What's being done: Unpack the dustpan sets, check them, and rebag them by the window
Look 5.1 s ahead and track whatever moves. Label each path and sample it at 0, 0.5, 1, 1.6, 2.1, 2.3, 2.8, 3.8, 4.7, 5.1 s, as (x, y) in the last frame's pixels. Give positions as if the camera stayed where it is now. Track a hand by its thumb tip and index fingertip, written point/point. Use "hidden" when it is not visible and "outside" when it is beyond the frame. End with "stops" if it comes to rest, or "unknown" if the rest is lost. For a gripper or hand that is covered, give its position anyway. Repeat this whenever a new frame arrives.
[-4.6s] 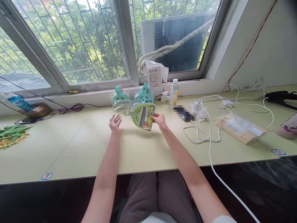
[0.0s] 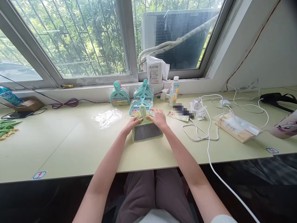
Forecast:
green dustpan: (146, 127) (146, 128) (141, 115) (137, 112) (143, 113) (142, 112) (141, 111) (146, 112) (143, 116) (142, 116)
green hand brush: (146, 127) (146, 128) (142, 115) (138, 112) (143, 113) (142, 112) (141, 111) (146, 112) (143, 116) (142, 116)
clear plastic bag: (107, 118) (107, 118) (107, 118) (107, 118) (107, 118) (107, 118) (107, 118) (111, 116) (115, 117) (115, 110)
colorful paper label: (178, 116) (178, 116) (178, 116) (160, 114) (143, 115) (143, 114) (145, 115) (150, 116) (147, 118) (145, 118)
left hand: (143, 119)/(145, 117) (144, 122)/(144, 117) (136, 115)/(137, 114) (134, 115)/(131, 111) (139, 116)/(138, 112) (140, 117)/(137, 113) (141, 118)/(137, 112) (122, 117)/(122, 117) (122, 120)/(120, 122) (117, 114)/(118, 114)

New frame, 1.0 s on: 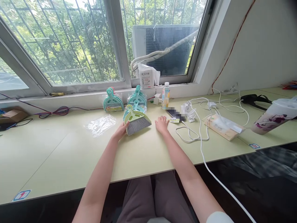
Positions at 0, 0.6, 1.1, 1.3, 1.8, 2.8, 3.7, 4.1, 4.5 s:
clear plastic bag: (100, 125) (100, 125) (100, 125) (100, 125) (100, 125) (105, 123) (109, 124) (109, 117) (114, 109)
colorful paper label: (174, 120) (154, 118) (136, 121) (136, 120) (139, 121) (144, 122) (141, 124) stops
left hand: (130, 121)/(132, 120) (128, 120)/(126, 117) (134, 121)/(133, 117) (134, 123)/(131, 118) (135, 123)/(131, 117) (116, 123)/(116, 124) (116, 127)/(115, 128) (111, 121)/(112, 120) (117, 117)/(118, 114)
right hand: (156, 120)/(158, 118) (154, 118)/(154, 118) (133, 124)/(136, 117) (135, 123)/(136, 116) (144, 119)/(151, 116) (144, 120)/(145, 120) (142, 122)/(143, 121) (141, 123)/(142, 121) (140, 122)/(141, 121)

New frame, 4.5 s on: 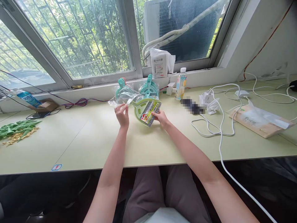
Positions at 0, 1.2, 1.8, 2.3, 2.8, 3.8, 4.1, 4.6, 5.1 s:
green dustpan: (147, 111) (148, 108) (150, 105) (152, 103) (150, 104) (145, 107) (145, 107) (148, 109) (153, 103)
green hand brush: (147, 110) (148, 107) (151, 105) (152, 103) (150, 103) (145, 106) (145, 106) (148, 108) (153, 102)
clear plastic bag: (124, 98) (132, 99) (142, 100) (151, 103) (150, 105) (145, 109) (145, 109) (148, 110) (153, 104)
colorful paper label: (150, 112) (152, 109) (153, 108) (154, 108) (153, 109) (147, 111) (148, 111) (150, 114) (153, 108)
left hand: (127, 107)/(128, 104) (129, 104)/(127, 102) (141, 108)/(144, 105) (146, 110)/(150, 107) (148, 113)/(148, 109) (138, 113)/(140, 111) (142, 115)/(145, 112) (145, 120)/(147, 115) (147, 116)/(143, 107)
right hand: (151, 113)/(151, 111) (152, 110)/(153, 109) (153, 109)/(154, 109) (154, 108)/(155, 107) (154, 109)/(155, 108) (156, 108)/(156, 107) (159, 105)/(158, 104) (160, 108)/(162, 102) (164, 107)/(165, 104)

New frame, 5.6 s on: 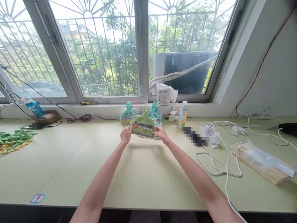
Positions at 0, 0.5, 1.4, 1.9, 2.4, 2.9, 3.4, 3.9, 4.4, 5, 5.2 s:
green dustpan: (143, 125) (125, 119) (129, 116) stops
green hand brush: (143, 125) (125, 118) (129, 116) stops
clear plastic bag: (143, 126) (125, 119) (129, 116) stops
colorful paper label: (142, 130) (125, 123) (129, 121) stops
teal dustpan: (146, 128) (146, 128) (146, 128) (149, 128) (158, 137) (155, 134) (160, 137) (159, 140) (161, 141) (154, 142) (155, 144)
teal hand brush: hidden (149, 131) (149, 131) (149, 129) (156, 136) (153, 133) (157, 136) (156, 138) (158, 139) (152, 141) (153, 143)
clear plastic bag: hidden (149, 132) (149, 132) (149, 131) (156, 138) (153, 135) (158, 138) (152, 136) (127, 137) (117, 141) (117, 141)
colorful paper label: hidden (146, 137) (146, 137) (148, 135) (158, 145) (159, 140) (164, 142) (168, 143) (172, 144) (170, 148) (195, 140)
left hand: (132, 128)/(132, 131) (117, 124)/(119, 125) (121, 122)/(120, 121) (137, 129)/(137, 129) (151, 138)/(150, 135) (148, 137)/(147, 136) (148, 137)/(148, 138) (138, 133)/(136, 132) (123, 135)/(118, 133) (146, 135)/(147, 136) (147, 135)/(148, 138)
right hand: (152, 133)/(152, 128) (136, 122)/(135, 121) (137, 120)/(139, 121) (162, 128)/(164, 126) (169, 137)/(170, 130) (162, 139)/(162, 140) (166, 140)/(168, 137) (165, 140)/(166, 135) (167, 141)/(167, 136) (165, 144)/(164, 147) (191, 132)/(183, 132)

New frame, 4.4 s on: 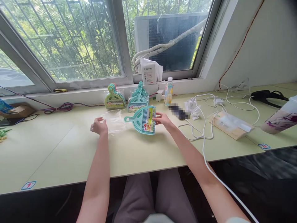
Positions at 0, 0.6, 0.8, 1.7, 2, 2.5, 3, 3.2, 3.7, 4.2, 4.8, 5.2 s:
teal dustpan: (143, 120) (138, 122) (140, 123) (148, 128) (140, 127) (139, 127) (142, 127) (145, 128) (156, 131) (158, 134) (158, 132) (155, 130)
teal hand brush: (143, 119) (138, 122) (140, 123) (168, 117) (164, 126) (164, 126) (164, 123) (160, 124) (157, 131) (159, 133) (159, 132) (155, 130)
clear plastic bag: (113, 121) (100, 125) stops
colorful paper label: (150, 120) (146, 123) (168, 112) (168, 112) hidden hidden hidden hidden hidden hidden hidden hidden
left hand: (107, 119)/(102, 118) (131, 117)/(133, 118) (132, 117)/(134, 119) (140, 121)/(142, 123) (130, 121)/(131, 124) (128, 121)/(127, 124) (131, 123)/(130, 127) (137, 124)/(136, 129) (143, 130)/(145, 125) (142, 129)/(147, 124) (142, 128)/(146, 127) (140, 124)/(143, 119)
right hand: (151, 119)/(152, 115) (150, 123)/(149, 125) (174, 109)/(167, 109) (161, 111)/(156, 120) (164, 115)/(165, 119) (159, 121)/(163, 120) (160, 119)/(162, 118) (155, 118)/(156, 117) (150, 128)/(150, 126) (151, 130)/(153, 129) (150, 129)/(151, 128) (148, 126)/(150, 125)

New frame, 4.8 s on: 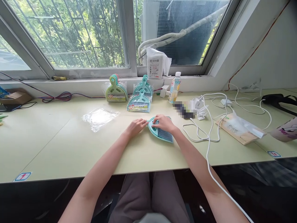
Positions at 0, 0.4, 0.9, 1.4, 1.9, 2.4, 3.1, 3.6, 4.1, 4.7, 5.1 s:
teal dustpan: (160, 129) (157, 127) (148, 115) (141, 113) (140, 113) (141, 114) (144, 115) (144, 115) (140, 114) (143, 115) (146, 117)
teal hand brush: (161, 129) (158, 127) (148, 115) (141, 113) (140, 113) (141, 113) (144, 115) (144, 115) (141, 114) (143, 115) (146, 116)
colorful paper label: hidden hidden hidden hidden (145, 111) (143, 119) (153, 131) (153, 131) (153, 133) (154, 112) (150, 122)
left hand: (144, 124)/(148, 124) (142, 120)/(146, 115) (145, 120)/(142, 117) (138, 116)/(137, 113) (132, 111)/(136, 110) (136, 112)/(137, 111) (141, 118)/(139, 114) (142, 118)/(140, 113) (138, 114)/(137, 112) (140, 114)/(139, 111) (146, 121)/(144, 115)
right hand: (152, 126)/(154, 125) (151, 122)/(153, 122) (175, 108)/(173, 106) (183, 109)/(182, 110) (155, 114)/(149, 114) (157, 118)/(151, 121) (184, 106)/(181, 107) (176, 112)/(174, 110) (158, 126)/(158, 122) (156, 112)/(157, 111) (154, 116)/(154, 114)

